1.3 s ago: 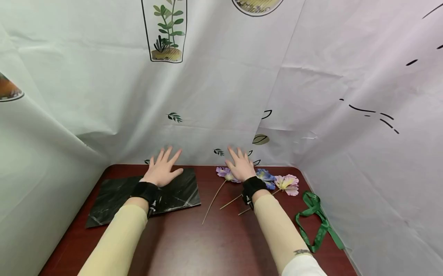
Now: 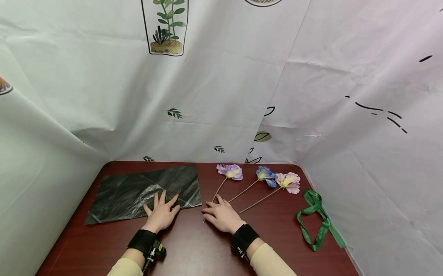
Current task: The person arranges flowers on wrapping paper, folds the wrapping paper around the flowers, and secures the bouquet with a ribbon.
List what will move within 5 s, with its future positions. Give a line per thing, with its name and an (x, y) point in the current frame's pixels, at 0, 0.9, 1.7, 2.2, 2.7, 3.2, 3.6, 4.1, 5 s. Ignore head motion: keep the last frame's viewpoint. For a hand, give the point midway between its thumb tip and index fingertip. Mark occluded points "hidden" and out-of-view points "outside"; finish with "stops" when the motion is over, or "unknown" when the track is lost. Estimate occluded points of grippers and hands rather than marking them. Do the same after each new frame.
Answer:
black wrapping paper: (143, 193) (156, 190) (153, 195) (154, 192) (162, 193) (139, 202) (141, 202) (144, 201) (154, 202)
left hand: (178, 202) (201, 197) (187, 206) (148, 210) (139, 217) (144, 233) (146, 236) (151, 234) (158, 229)
right hand: (203, 216) (207, 210) (201, 197) (183, 214) (188, 212) (192, 206) (199, 190) (204, 186) (188, 205)

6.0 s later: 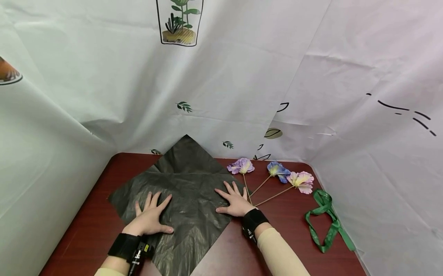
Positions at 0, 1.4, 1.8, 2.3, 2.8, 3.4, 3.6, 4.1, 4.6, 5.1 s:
purple artificial flower: (243, 171) (243, 171) (243, 171) (241, 171) (243, 170) (234, 150) (215, 146) (203, 154) (202, 159) (200, 160)
left hand: (172, 215) (171, 207) (172, 208) (173, 206) stops
right hand: (216, 201) (215, 197) (227, 187) (250, 194) (250, 196) (232, 180) (215, 179) (205, 182) (201, 186) (200, 184)

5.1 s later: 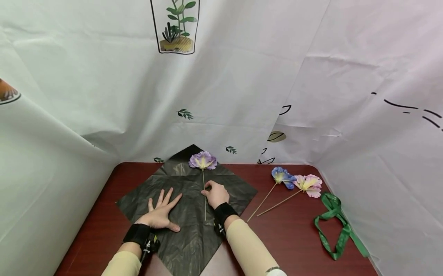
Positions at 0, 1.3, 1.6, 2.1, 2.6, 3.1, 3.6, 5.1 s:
pink artificial flower: (305, 188) (305, 188) (305, 188) (305, 188) (305, 188) (305, 188) (304, 187) (316, 172)
right hand: (203, 191) (197, 193) (197, 193) (198, 195) (219, 192) (289, 200) (292, 200) (297, 190)

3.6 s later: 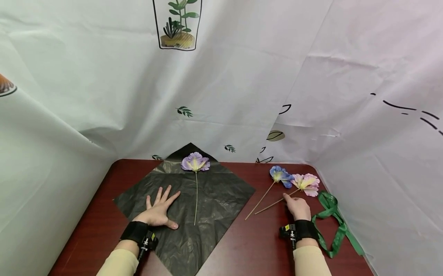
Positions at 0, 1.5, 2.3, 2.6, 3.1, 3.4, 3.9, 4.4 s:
pink artificial flower: (302, 186) (315, 171) (251, 160) (222, 160) (194, 160) (190, 158) (188, 163) (189, 164)
right hand: (290, 199) (295, 189) (241, 192) (217, 193) (193, 191) stops

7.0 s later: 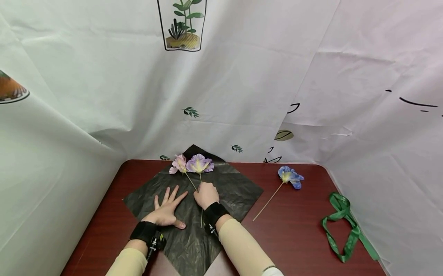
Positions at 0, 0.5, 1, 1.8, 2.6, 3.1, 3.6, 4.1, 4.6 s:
pink artificial flower: (182, 169) (194, 163) (198, 165) (198, 166) (200, 170) stops
right hand: (197, 196) (194, 193) (196, 192) (198, 194) (206, 191) (253, 189) (273, 200) stops

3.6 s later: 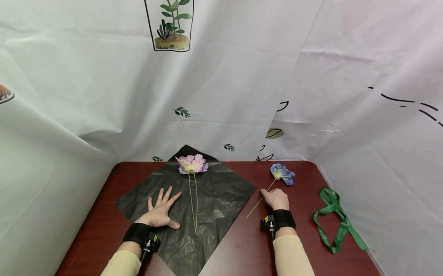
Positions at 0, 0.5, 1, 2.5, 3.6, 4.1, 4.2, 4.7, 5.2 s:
blue artificial flower: (278, 176) (279, 176) (279, 176) (252, 155) (185, 160) (187, 167) stops
right hand: (266, 197) (268, 199) (269, 198) (244, 183) (186, 190) (189, 195) (190, 196) stops

